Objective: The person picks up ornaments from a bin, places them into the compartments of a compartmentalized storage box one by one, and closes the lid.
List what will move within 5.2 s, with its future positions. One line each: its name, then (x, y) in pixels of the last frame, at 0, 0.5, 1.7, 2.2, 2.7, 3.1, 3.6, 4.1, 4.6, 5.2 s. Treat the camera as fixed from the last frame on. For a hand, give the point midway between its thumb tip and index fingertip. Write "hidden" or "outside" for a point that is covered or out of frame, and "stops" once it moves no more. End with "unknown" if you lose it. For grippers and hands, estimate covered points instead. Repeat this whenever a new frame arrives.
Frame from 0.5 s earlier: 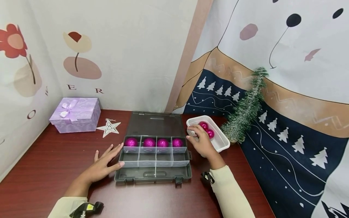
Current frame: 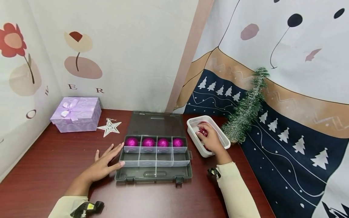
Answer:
shiny pink ball ornament: (201, 134) (201, 134) (200, 134) (202, 128) (195, 127) (184, 130) (165, 129) (147, 136) (136, 142) (132, 148)
right hand: (192, 130) (195, 131) (195, 133) (198, 126) (191, 125) (176, 130) (158, 129) (140, 136) (130, 142) (125, 149)

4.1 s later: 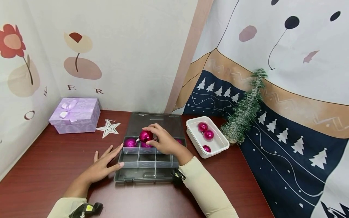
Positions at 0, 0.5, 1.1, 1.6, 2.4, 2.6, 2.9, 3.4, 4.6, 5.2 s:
shiny pink ball ornament: (146, 136) (135, 143) (131, 149) (131, 153) (128, 157) stops
right hand: (139, 137) (129, 143) (124, 150) (123, 154) (126, 152) (128, 150) (140, 142) (173, 130) (200, 143) (201, 146)

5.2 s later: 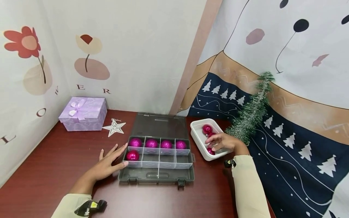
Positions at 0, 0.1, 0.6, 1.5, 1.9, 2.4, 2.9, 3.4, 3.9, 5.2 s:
shiny pink ball ornament: (211, 151) (211, 151) (210, 150) (210, 141) (209, 138) (209, 131) (201, 134) (193, 136) (184, 139) (164, 140)
right hand: (204, 148) (205, 149) (204, 151) (205, 138) (206, 135) (206, 130) (198, 134) (187, 136) (178, 139) (159, 141)

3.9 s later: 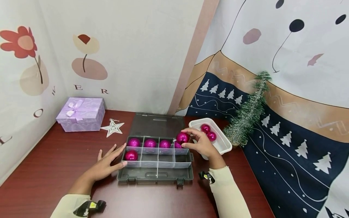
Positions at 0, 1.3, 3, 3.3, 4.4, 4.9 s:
shiny pink ball ornament: (183, 138) (163, 139) (151, 153) (150, 156) stops
right hand: (177, 139) (158, 141) (146, 154) (146, 154) (165, 140) (177, 137)

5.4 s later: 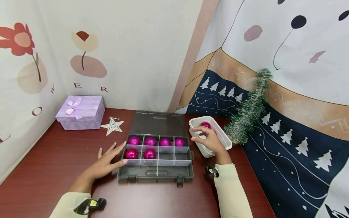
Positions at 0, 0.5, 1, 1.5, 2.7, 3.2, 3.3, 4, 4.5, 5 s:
right hand: (187, 135) (194, 134) (199, 133) (205, 131) (205, 133) (205, 133) (204, 133) (202, 136) stops

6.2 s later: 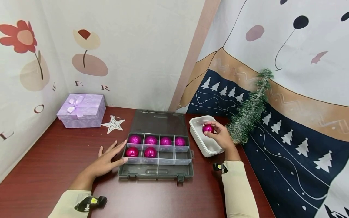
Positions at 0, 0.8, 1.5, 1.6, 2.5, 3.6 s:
shiny pink ball ornament: (208, 130) (201, 130) (192, 133) (191, 133) (181, 136) (170, 136)
right hand: (201, 128) (196, 130) (186, 133) (185, 133) (173, 137) (163, 137)

